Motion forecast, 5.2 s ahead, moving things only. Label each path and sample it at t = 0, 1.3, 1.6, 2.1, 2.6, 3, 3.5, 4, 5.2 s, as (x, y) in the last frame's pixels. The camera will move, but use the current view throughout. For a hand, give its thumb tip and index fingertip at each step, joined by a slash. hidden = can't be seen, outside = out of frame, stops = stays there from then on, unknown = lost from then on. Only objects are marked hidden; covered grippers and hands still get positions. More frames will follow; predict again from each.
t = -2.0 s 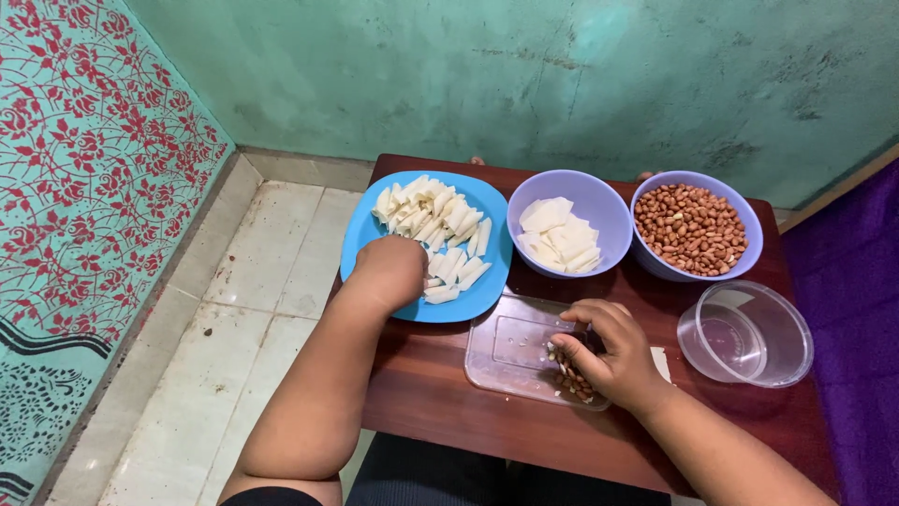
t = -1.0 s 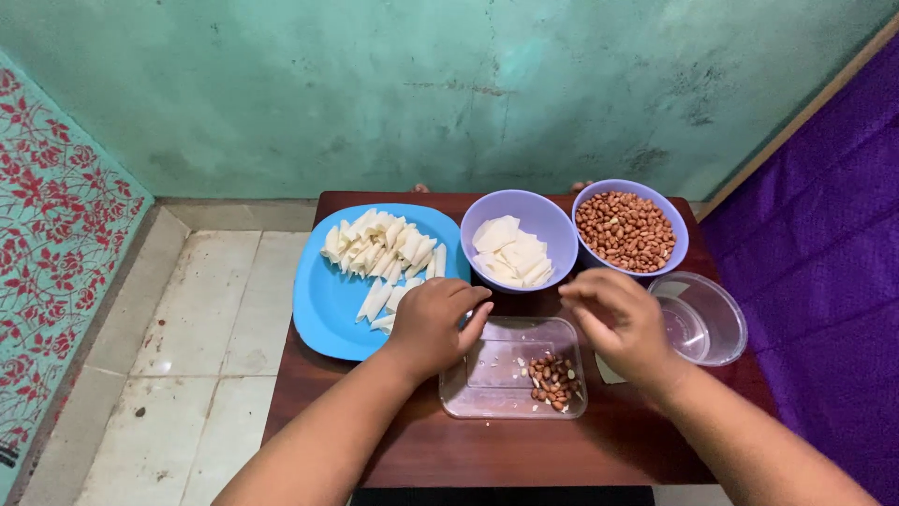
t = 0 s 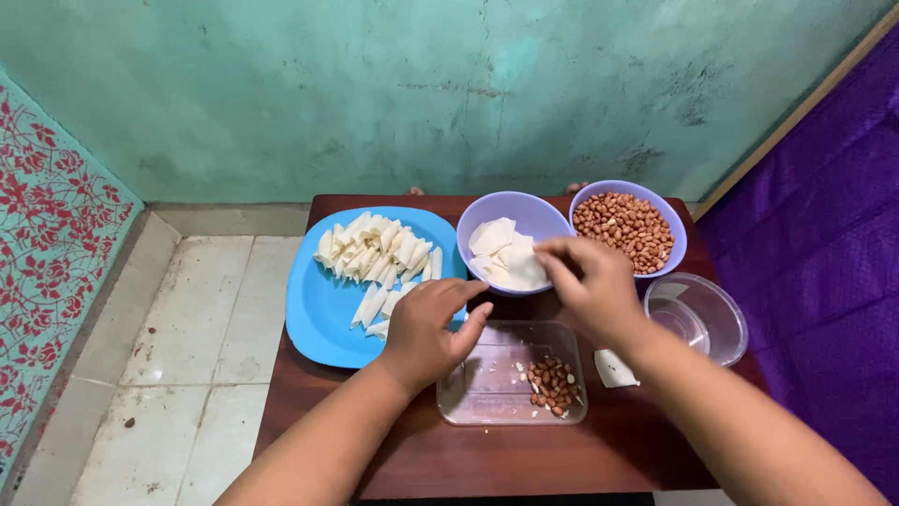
thin white dough wrapper: (524, 259) (513, 327) (516, 332) (516, 338) (515, 327) (519, 343) (515, 340) (511, 324) (526, 333)
left hand: (487, 305)/(488, 288) (530, 343)/(522, 323) (514, 324)/(519, 317) (516, 327)/(518, 317) (518, 337)/(517, 310) (519, 333)/(520, 325) (518, 341)/(521, 319) (501, 320)/(507, 313) (512, 344)/(515, 327)
right hand: (542, 259)/(536, 249) (518, 350)/(512, 339) (527, 344)/(531, 308) (525, 348)/(529, 361) (525, 343)/(523, 348) (528, 341)/(529, 341) (528, 343)/(526, 332) (554, 349)/(546, 345) (536, 352)/(539, 340)

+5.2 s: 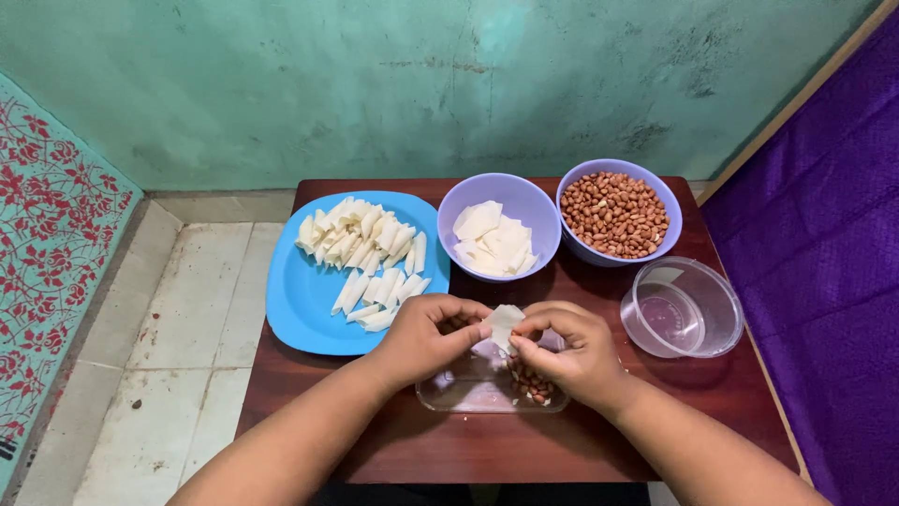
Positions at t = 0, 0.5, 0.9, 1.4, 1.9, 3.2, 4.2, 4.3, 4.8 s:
thin white dough wrapper: (503, 323) (493, 316) (492, 311) (489, 312) (489, 318) (493, 322) (491, 322) (493, 324) (491, 334)
reddish-brown peanut: (514, 335) (509, 333) (496, 332) hidden hidden hidden hidden hidden hidden
left hand: (487, 335)/(492, 317) (493, 333)/(496, 318) (495, 329)/(500, 317) (499, 341)/(502, 318) (495, 337)/(499, 319) (502, 343)/(508, 341) (492, 334)/(501, 327) (492, 334)/(504, 326) (498, 352)/(506, 329)
right hand: (514, 343)/(517, 330) (507, 338)/(511, 325) (498, 342)/(495, 330) (502, 337)/(493, 327) (512, 330)/(508, 320) (501, 339)/(503, 336) (503, 343)/(500, 335) (506, 339)/(504, 332) (507, 338)/(514, 307)

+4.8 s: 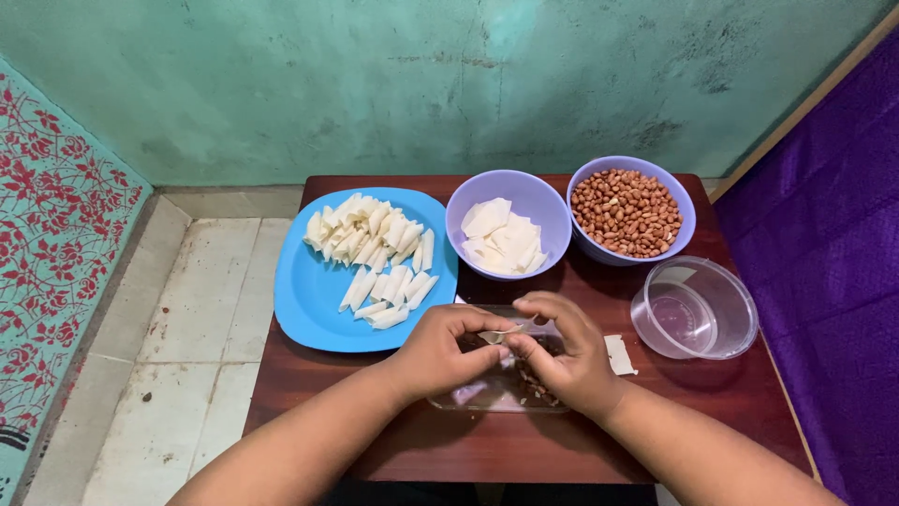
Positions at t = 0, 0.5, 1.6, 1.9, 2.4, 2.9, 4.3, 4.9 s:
thin white dough wrapper: (499, 335) (504, 331) (509, 326) (510, 324) (508, 326) (439, 302) hidden hidden
left hand: (505, 352)/(514, 329) (504, 338)/(515, 326) (498, 330)/(503, 318) (501, 336)/(504, 323) (505, 334)/(510, 323) (426, 310)/(429, 300) (377, 305)/(376, 299) (429, 350)/(429, 332)
right hand: (515, 338)/(522, 308) (507, 340)/(509, 317) (507, 335)/(509, 314) (511, 327)/(510, 310) (518, 321)/(520, 321) (516, 344)/(524, 314) (543, 333)/(550, 324) (541, 295)/(540, 278)

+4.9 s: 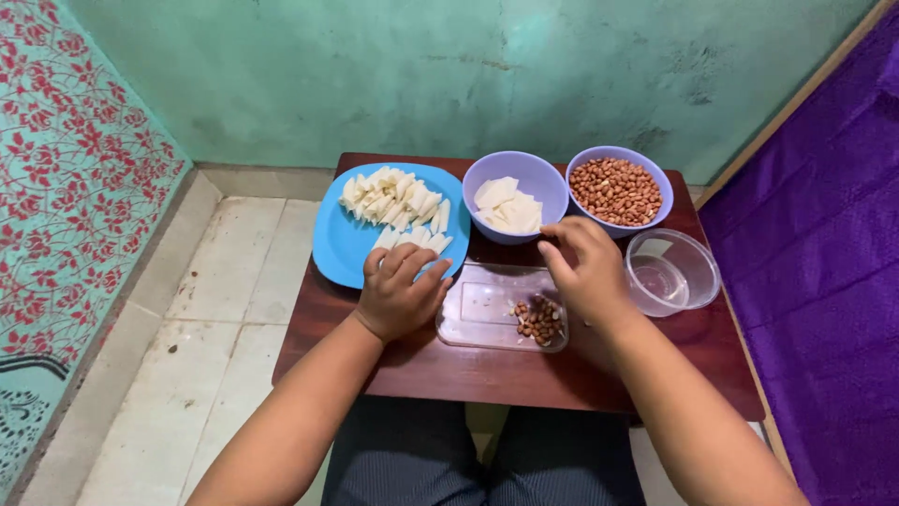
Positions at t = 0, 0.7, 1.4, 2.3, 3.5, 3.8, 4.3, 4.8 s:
thin white dough wrapper: hidden hidden (512, 199) (508, 208) (498, 308) (504, 322) (496, 323) (494, 326)
left hand: (448, 280)/(449, 265) (454, 284)/(452, 271) (452, 282)/(452, 273) (452, 280)/(450, 272) (503, 308)/(506, 308) (502, 327)/(503, 303) (493, 337)/(489, 298) (487, 329)/(491, 309)
right hand: (542, 245)/(542, 231) (508, 217)/(508, 212) (519, 189)/(519, 188) (517, 215)/(509, 200) (500, 333)/(510, 292) (512, 330)/(516, 304) (510, 332)/(522, 317) (534, 358)/(521, 350)

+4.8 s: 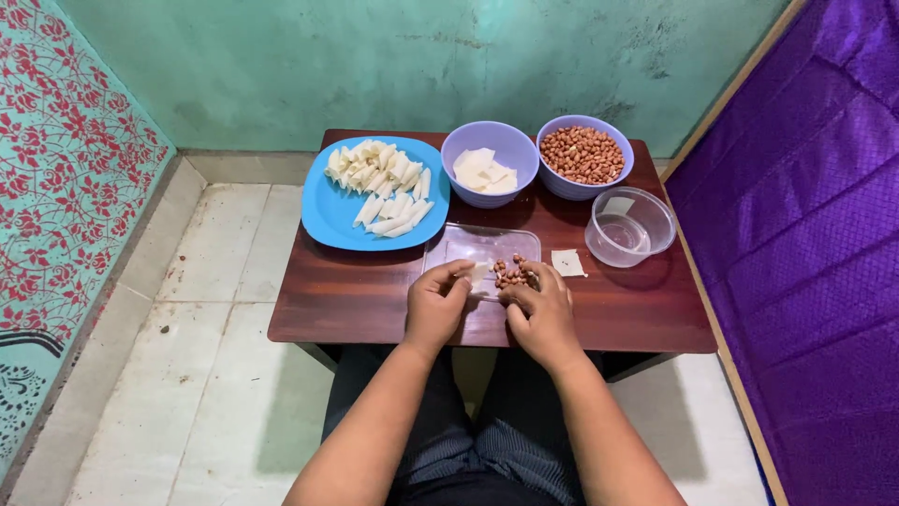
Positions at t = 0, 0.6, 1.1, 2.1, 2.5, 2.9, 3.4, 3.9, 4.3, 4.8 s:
left hand: (469, 279)/(472, 260) (470, 268)/(468, 252) (468, 275)/(464, 245) (471, 281)/(478, 261) (475, 282)/(477, 256) (473, 279)/(477, 255) (478, 286)/(478, 256) stops
right hand: (513, 305)/(501, 299) (516, 272)/(517, 266) (507, 270)/(510, 268) (483, 290)/(483, 283) stops

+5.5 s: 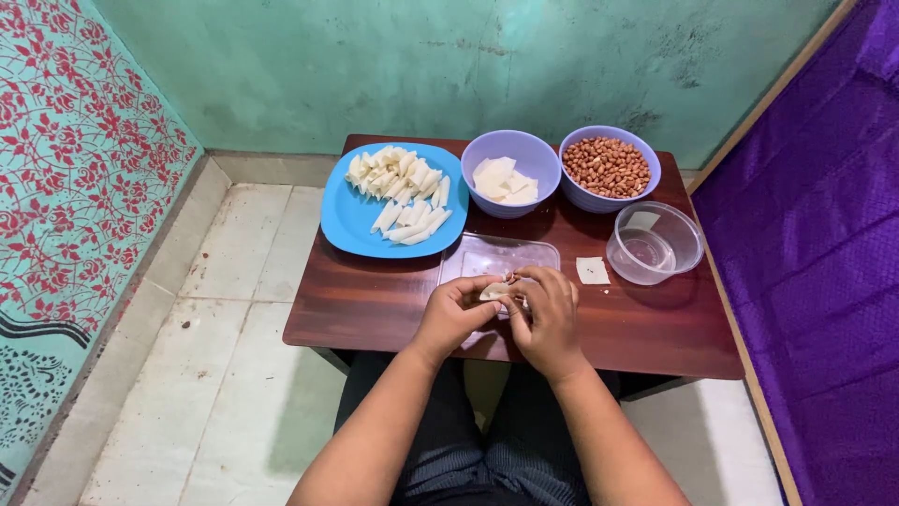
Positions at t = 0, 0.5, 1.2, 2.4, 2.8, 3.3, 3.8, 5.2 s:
thin white dough wrapper: (496, 291) (496, 291) (498, 296) (507, 291) (507, 295) (434, 256) (371, 209) (374, 220)
left hand: (505, 307)/(503, 277) (496, 295)/(499, 280) (502, 296)/(505, 289) (500, 295)/(497, 282) (504, 299)/(502, 288) (432, 263)/(429, 256) (365, 215)/(366, 211) (462, 305)/(463, 290)
right hand: (500, 297)/(509, 293) (498, 302)/(505, 282) (502, 297)/(506, 297) (523, 294)/(525, 286) (521, 307)/(513, 306) (508, 308)/(503, 299) (488, 314)/(493, 312) (514, 286)/(512, 273)

